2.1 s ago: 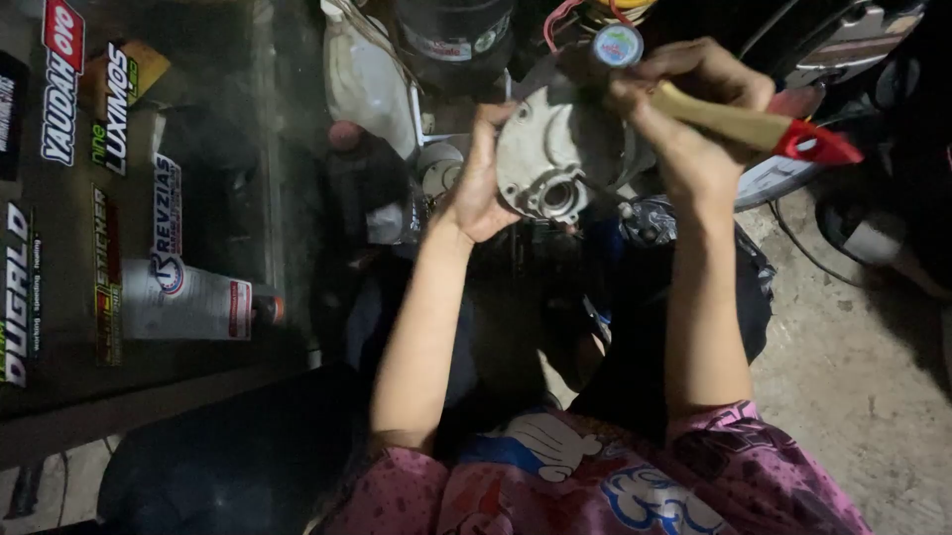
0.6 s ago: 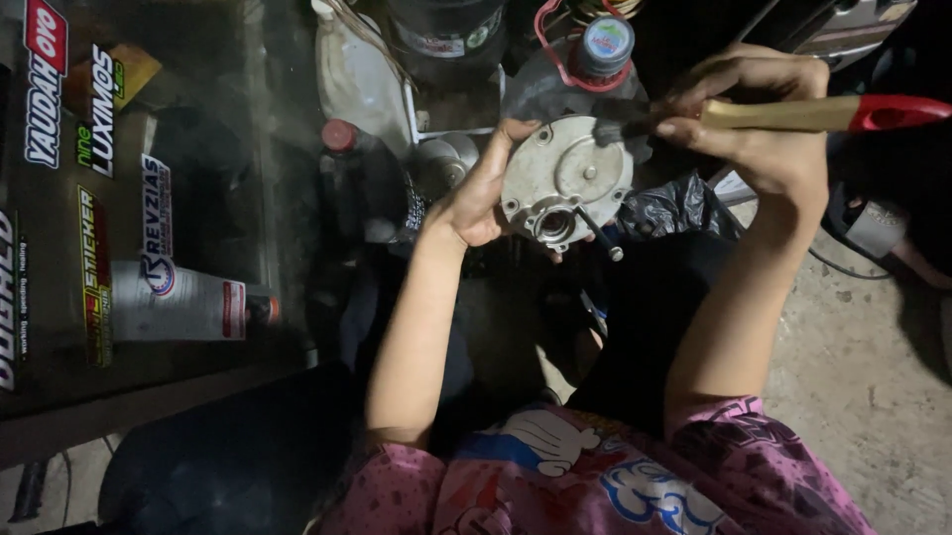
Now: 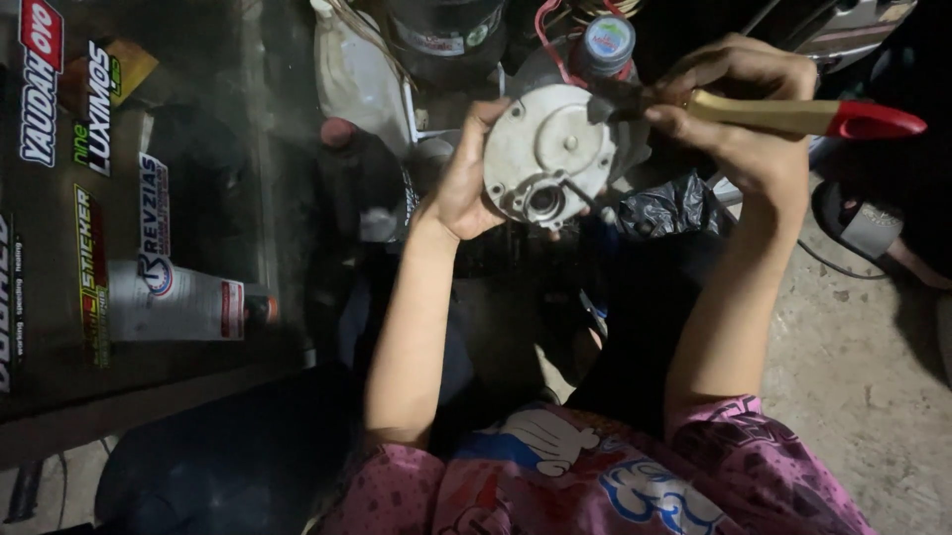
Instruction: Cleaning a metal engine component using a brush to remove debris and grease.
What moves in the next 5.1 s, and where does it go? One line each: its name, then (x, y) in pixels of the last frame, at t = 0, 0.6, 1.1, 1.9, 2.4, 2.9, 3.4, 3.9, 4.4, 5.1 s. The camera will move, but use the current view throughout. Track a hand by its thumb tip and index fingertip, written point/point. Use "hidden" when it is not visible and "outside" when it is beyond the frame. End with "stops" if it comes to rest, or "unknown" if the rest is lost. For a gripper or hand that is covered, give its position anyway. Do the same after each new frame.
wooden paintbrush with red tip: (756, 113) (668, 112) (688, 111) (681, 125) (677, 123) (695, 113) (711, 97) (717, 100) (620, 132) (658, 133)
round silver engine cover: (549, 155) (529, 118) (542, 133) (534, 143) (509, 104) (505, 96) (506, 98) (484, 85) (472, 81) (455, 67)
left hand: (497, 100)/(579, 119) (476, 76)/(539, 78) (496, 94)/(512, 79) (503, 101)/(500, 93) (453, 74)/(456, 63) (447, 73)/(453, 61) (454, 72)/(454, 61) (430, 67)/(443, 62) (415, 75)/(428, 78) (402, 71)/(411, 66)
right hand: (645, 115)/(667, 96) (584, 90)/(605, 81) (601, 93)/(623, 86) (584, 147)/(597, 127) (585, 141)/(597, 123) (601, 142)/(615, 126) (632, 77)/(647, 68) (636, 73)/(659, 64) (533, 135)/(552, 125) (559, 139)/(581, 128)

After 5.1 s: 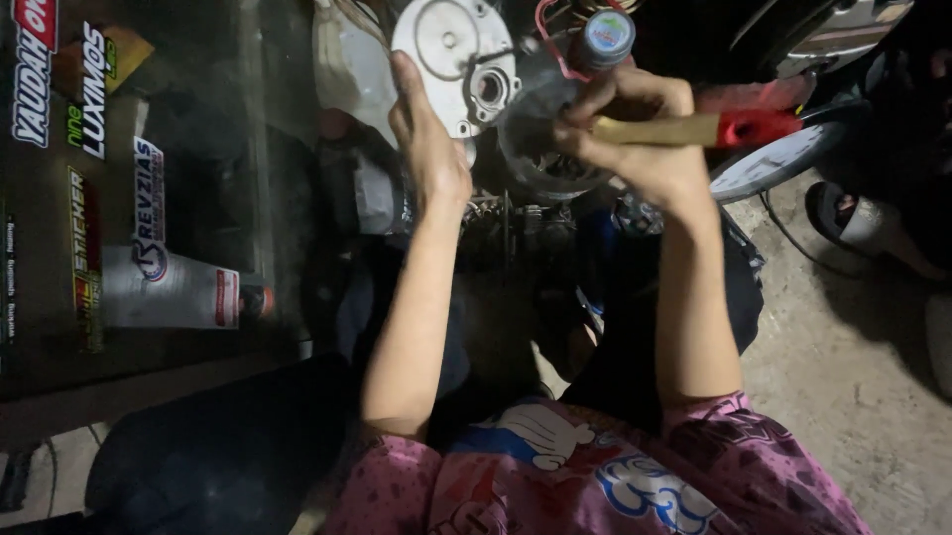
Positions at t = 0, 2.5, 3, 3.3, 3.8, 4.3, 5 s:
wooden paintbrush with red tip: (654, 132) (731, 109) (740, 110) (752, 113) (778, 115) (810, 115) (796, 111)
round silver engine cover: (454, 62) (468, 193) (467, 194) (468, 198) (460, 196) stops
left hand: (401, 65)/(410, 60) (465, 201)/(457, 191) (468, 206)/(432, 204) (461, 207)/(437, 204) (559, 174)/(563, 171) (563, 149)/(540, 150) (624, 146)/(613, 153)
right hand: (557, 136)/(578, 126) (666, 78)/(684, 78) (674, 74)/(696, 83) (689, 76)/(711, 80) (716, 76)/(759, 80) (745, 69)/(769, 88) (733, 64)/(759, 79)

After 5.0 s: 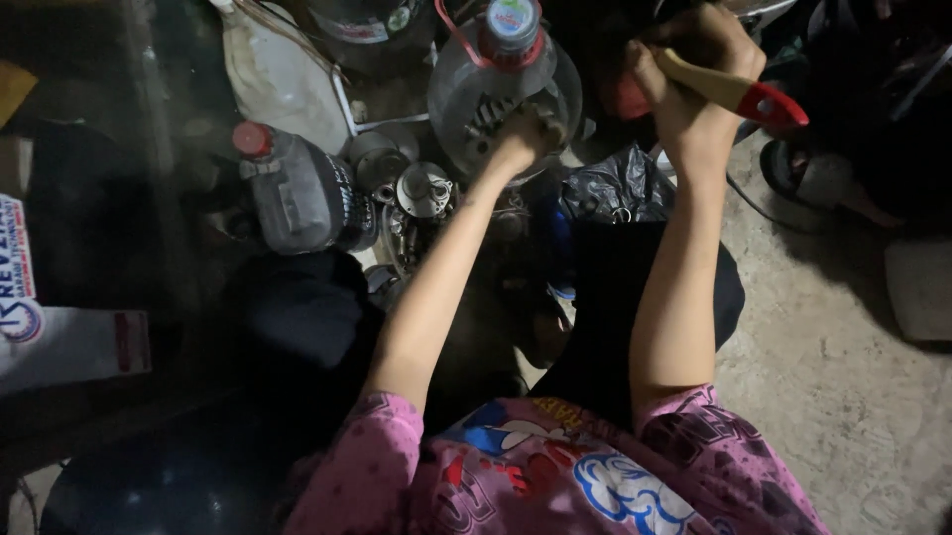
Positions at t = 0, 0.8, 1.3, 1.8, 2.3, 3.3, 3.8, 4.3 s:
wooden paintbrush with red tip: (699, 80) (644, 57) (591, 95) (577, 133) (535, 181) (541, 167) (558, 159) (573, 146)
metal piston: (541, 125) (413, 85) (397, 108) (405, 124) (380, 119) (417, 130) (429, 125) (439, 125)
left hand: (565, 125)/(557, 132) (477, 92)/(422, 41) (445, 93)/(376, 58) (456, 110)/(396, 73) (401, 98)/(362, 76) (450, 113)/(410, 82) (478, 127)/(424, 86) (490, 131)/(420, 79)
right hand: (631, 37)/(660, 50) (601, 18)/(611, 19) (509, 63)/(534, 57) (488, 106)/(514, 95) (427, 173)/(454, 167) (438, 165)/(458, 146) (452, 144)/(478, 132) (469, 133)/(495, 123)

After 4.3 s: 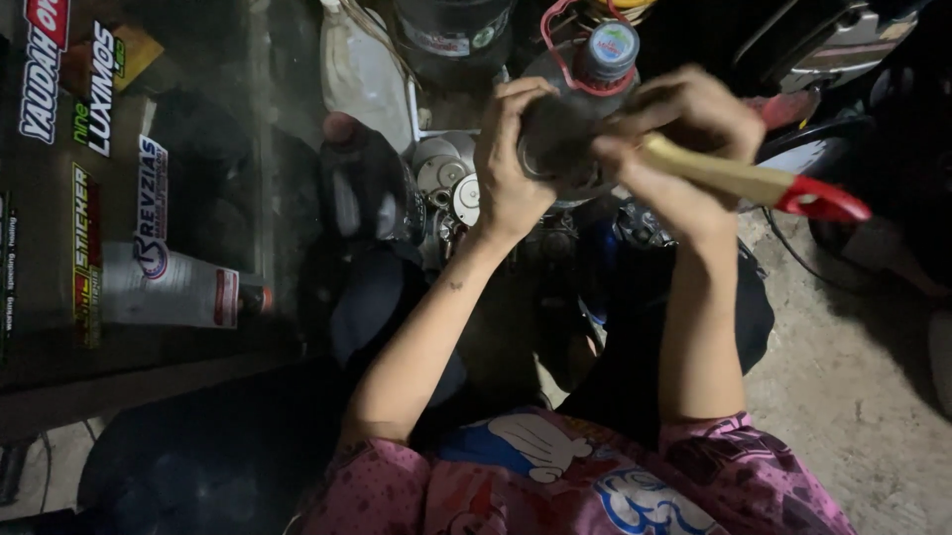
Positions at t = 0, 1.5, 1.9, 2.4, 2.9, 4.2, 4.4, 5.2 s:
wooden paintbrush with red tip: (696, 166) (694, 171) (765, 135) (683, 158) (669, 162) (608, 192) (607, 193) (644, 176)
metal piston: (550, 137) (550, 141) (493, 110) (496, 141) (507, 149) (481, 132) (471, 130) (484, 139)
left hand: (594, 148)/(545, 93) (585, 150)/(545, 102) (536, 114)/(495, 73) (434, 87)/(515, 114) (452, 89)/(493, 106) (423, 91)/(481, 104) (418, 88)/(462, 93) (443, 82)/(472, 84)
right hand: (598, 144)/(622, 139) (592, 135)/(620, 136) (691, 88)/(715, 92) (600, 123)/(615, 123) (579, 139)/(601, 140) (529, 160)/(548, 169) (532, 177)/(558, 185) (553, 154)/(584, 160)

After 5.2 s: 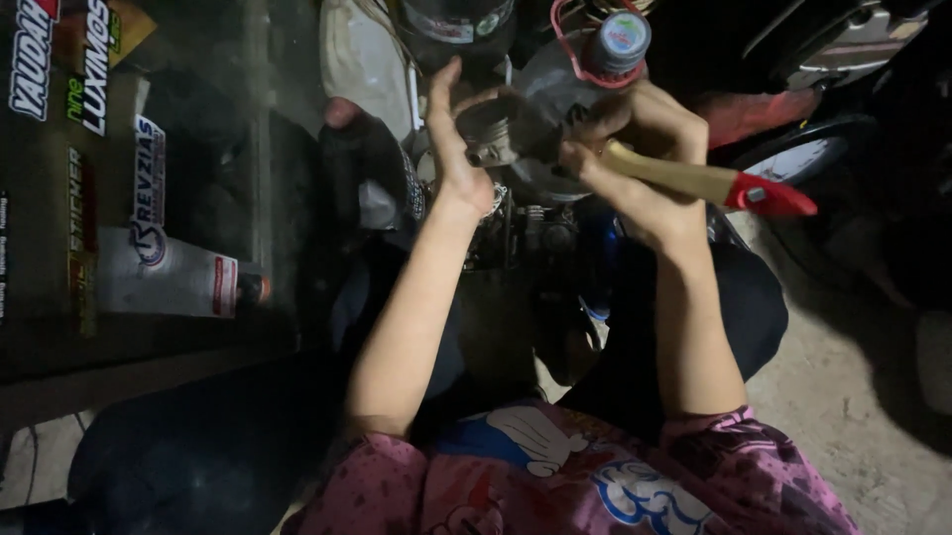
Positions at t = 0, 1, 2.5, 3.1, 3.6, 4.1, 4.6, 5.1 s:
wooden paintbrush with red tip: (662, 172) (604, 175) (635, 200) (655, 175) (666, 171) (652, 185) (646, 201) (652, 183)
metal piston: (492, 129) (512, 141) (516, 145) (507, 147) (494, 142) (497, 144) (502, 144) (483, 139)
left hand: (453, 70)/(482, 72) (476, 70)/(526, 84) (472, 74)/(530, 110) (465, 77)/(525, 111) (455, 78)/(516, 105) (454, 77)/(512, 106) (433, 84)/(519, 109) (426, 71)/(505, 97)
right hand: (569, 147)/(601, 154) (535, 170)/(536, 104) (556, 181)/(561, 173) (566, 177)/(580, 166) (558, 171)/(583, 183) (553, 187)/(570, 188) (545, 195)/(569, 195) (552, 189)/(571, 193)

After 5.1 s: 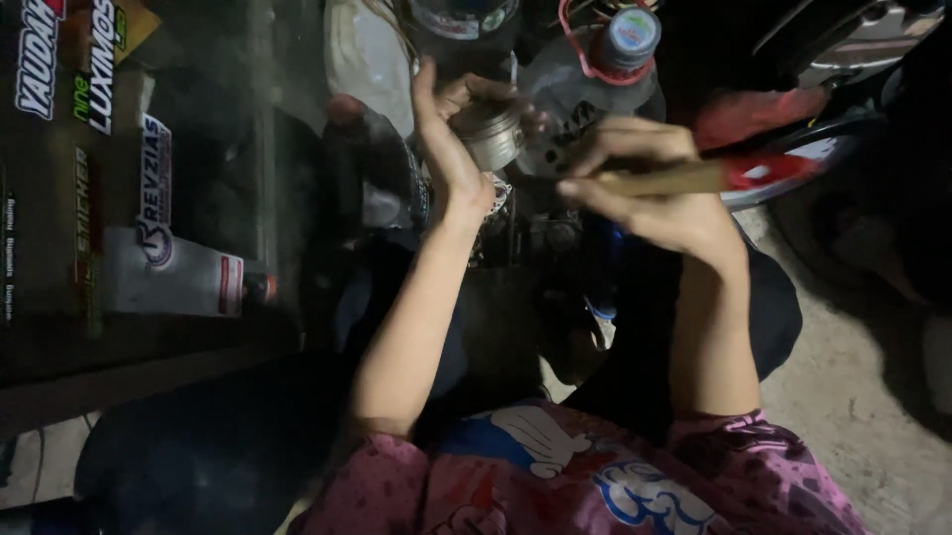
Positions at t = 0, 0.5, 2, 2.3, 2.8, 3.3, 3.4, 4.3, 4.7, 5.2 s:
wooden paintbrush with red tip: (662, 180) (711, 158) (610, 162) (791, 198) (735, 210) (755, 211) (712, 204) (695, 204) (724, 198) (712, 200)
metal piston: (489, 134) (499, 136) (529, 117) (515, 127) (525, 128) (524, 129) (531, 136) (527, 132) (521, 130) (519, 128)
left hand: (432, 64)/(512, 91) (449, 65)/(515, 93) (481, 68)/(523, 77) (467, 73)/(524, 96) (471, 77)/(541, 107) (475, 80)/(536, 101) (476, 84)/(535, 99) (472, 88)/(533, 95) (471, 84)/(533, 101) (467, 76)/(532, 104)
right hand: (560, 186)/(579, 190) (604, 135)/(626, 145) (530, 170)/(550, 101) (676, 139)/(673, 145) (613, 156)/(628, 178) (629, 146)/(646, 171) (610, 144)/(627, 166) (588, 143)/(603, 172) (606, 149)/(634, 176) (597, 147)/(621, 168)

